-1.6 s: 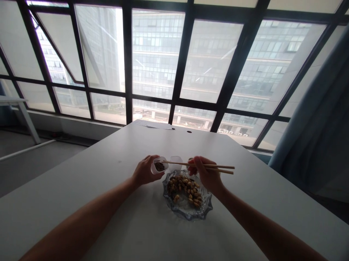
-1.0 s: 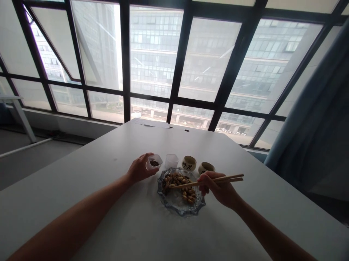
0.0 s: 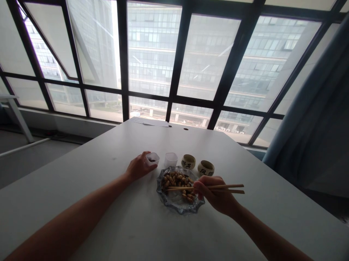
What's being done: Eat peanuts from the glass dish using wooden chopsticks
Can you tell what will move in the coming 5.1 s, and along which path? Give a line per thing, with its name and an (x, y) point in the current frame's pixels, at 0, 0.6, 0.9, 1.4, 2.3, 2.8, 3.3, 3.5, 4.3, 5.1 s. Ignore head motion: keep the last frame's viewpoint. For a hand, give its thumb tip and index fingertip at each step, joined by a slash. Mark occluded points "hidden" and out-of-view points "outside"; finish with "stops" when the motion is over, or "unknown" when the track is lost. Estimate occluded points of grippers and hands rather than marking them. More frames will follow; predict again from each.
pair of wooden chopsticks: (207, 188) (204, 199) (206, 190) (214, 170) (221, 170) (225, 173) (223, 173) (228, 175) (219, 184) (225, 180)
left hand: (155, 165)/(150, 153) (155, 165)/(150, 153) (155, 164)/(150, 153) (151, 165)/(151, 152) (173, 163)/(173, 147) (173, 163)/(179, 148) (176, 160)/(178, 146) (171, 159)/(173, 146) (155, 157)/(151, 152) (156, 161)/(152, 154)
right hand: (194, 185)/(196, 195) (189, 194)/(191, 203) (193, 187)/(196, 197) (212, 161)/(209, 168) (214, 163)/(214, 172) (216, 164)/(213, 171) (212, 167)/(209, 173) (218, 164)/(215, 180) (208, 174)/(209, 189) (210, 174)/(212, 187)

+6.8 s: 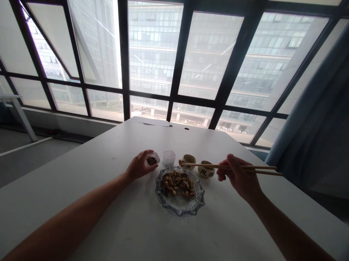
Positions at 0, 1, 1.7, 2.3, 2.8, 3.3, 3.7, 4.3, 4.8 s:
pair of wooden chopsticks: (229, 167) (260, 155) (280, 160) (267, 164) (226, 183) (223, 180) (217, 183) (225, 165) (229, 164)
ceramic teacup with black characters: (206, 170) (206, 170) (214, 173) (212, 169) (207, 169) stops
light brown peanut: (181, 162) (209, 143) (226, 161) hidden hidden hidden hidden hidden hidden
left hand: (156, 164)/(153, 152) (193, 171)/(191, 156) (208, 183)/(211, 165) (208, 178)/(208, 164) (165, 150)/(163, 147) (153, 159)/(152, 152) (153, 160)/(151, 152) (153, 160)/(151, 152) (153, 164)/(152, 151)
right hand: (227, 157)/(221, 166) (265, 143)/(251, 153) (268, 146)/(263, 160) (253, 152)/(246, 166) (211, 179)/(215, 190) (211, 172)/(212, 185) (204, 178)/(208, 191) (224, 152)/(224, 162) (229, 152)/(225, 161)

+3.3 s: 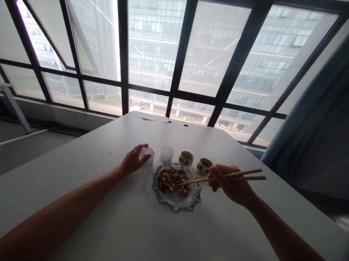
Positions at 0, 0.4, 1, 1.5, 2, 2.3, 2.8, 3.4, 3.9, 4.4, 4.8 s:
pair of wooden chopsticks: (221, 178) (215, 181) (223, 163) (228, 162) (207, 156) (185, 155) (211, 174) (219, 173) (202, 181) (200, 184) (203, 182)
left hand: (151, 155)/(149, 147) (151, 156)/(149, 148) (151, 156)/(149, 148) (151, 160)/(150, 146) (153, 161)/(152, 148) stops
right hand: (209, 170)/(209, 183) (202, 176)/(205, 189) (223, 150)/(222, 160) (229, 150)/(223, 159) (209, 145)/(200, 154) (184, 144)/(180, 153) (203, 163)/(205, 178) (209, 165)/(208, 176) (192, 175)/(193, 188) (187, 180)/(191, 193) (192, 173)/(192, 187)

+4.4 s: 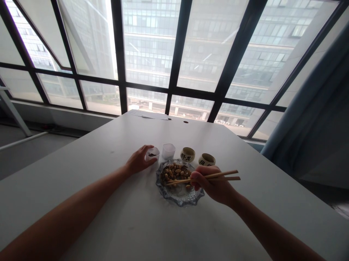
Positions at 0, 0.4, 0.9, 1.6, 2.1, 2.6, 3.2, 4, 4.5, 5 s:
pair of wooden chopsticks: (204, 178) (207, 176) (201, 176) (201, 175) (209, 160) (215, 158) (227, 155) (211, 168) (219, 165) (217, 164)
small translucent plastic cup: (168, 152) (168, 152) (168, 152) (168, 152) (168, 152) (168, 152) (168, 152) (176, 149) (170, 150) (169, 151)
left hand: (156, 159)/(154, 148) (155, 159)/(154, 148) (156, 159)/(154, 148) (156, 159)/(154, 148) (156, 159)/(154, 148) (156, 159)/(155, 147) (160, 156)/(156, 140) (173, 155)/(180, 141) (170, 153)/(173, 140) (159, 152)/(157, 144)
right hand: (191, 174)/(195, 187) (196, 167)/(196, 181) (191, 167)/(192, 181) (196, 164)/(193, 176) (213, 149)/(207, 160) (219, 146)/(213, 156) (230, 143)/(221, 154) (203, 162)/(201, 166) (212, 154)/(206, 167) (209, 154)/(206, 166)

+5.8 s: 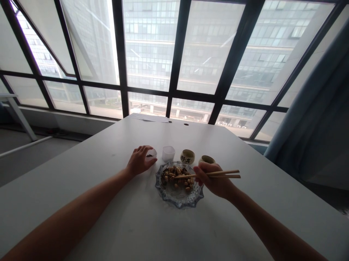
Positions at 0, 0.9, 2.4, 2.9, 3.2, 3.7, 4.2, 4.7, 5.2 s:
pair of wooden chopsticks: (207, 175) (216, 170) (209, 180) (216, 158) (222, 158) (223, 168) (191, 163) (213, 175) (217, 166)
right hand: (193, 168)/(200, 181) (202, 160)/(205, 174) (193, 177)/(202, 185) (215, 145)/(214, 157) (215, 149)/(214, 159) (209, 159)/(211, 170) (178, 157)/(180, 166) (203, 165)/(206, 178) (206, 157)/(211, 169)

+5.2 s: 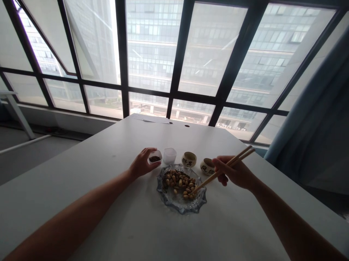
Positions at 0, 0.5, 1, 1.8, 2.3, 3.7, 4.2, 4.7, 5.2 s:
pair of wooden chopsticks: (222, 170) (220, 168) (224, 169) (217, 176) (216, 176) (216, 184) (225, 183) (237, 174) (263, 166)
small translucent plastic cup: (155, 157) (155, 158) (156, 159) (156, 158) (156, 159) (153, 156) (162, 160) stops
light brown peanut: hidden hidden hidden hidden hidden (179, 177) (184, 179) (199, 164) (221, 152)
left hand: (159, 162)/(156, 151) (158, 162)/(156, 150) (158, 163)/(156, 153) (158, 163)/(156, 153) (158, 163)/(156, 153) (155, 160)/(152, 148) (177, 154)/(173, 144) (191, 167)/(192, 155) (209, 173)/(206, 154)
right hand: (211, 161)/(216, 173) (207, 160)/(210, 172) (211, 162)/(213, 173) (202, 171)/(207, 184) (202, 172)/(206, 185) (217, 172)/(213, 183) (227, 171)/(218, 182) (241, 162)/(234, 172) (271, 155)/(260, 164)

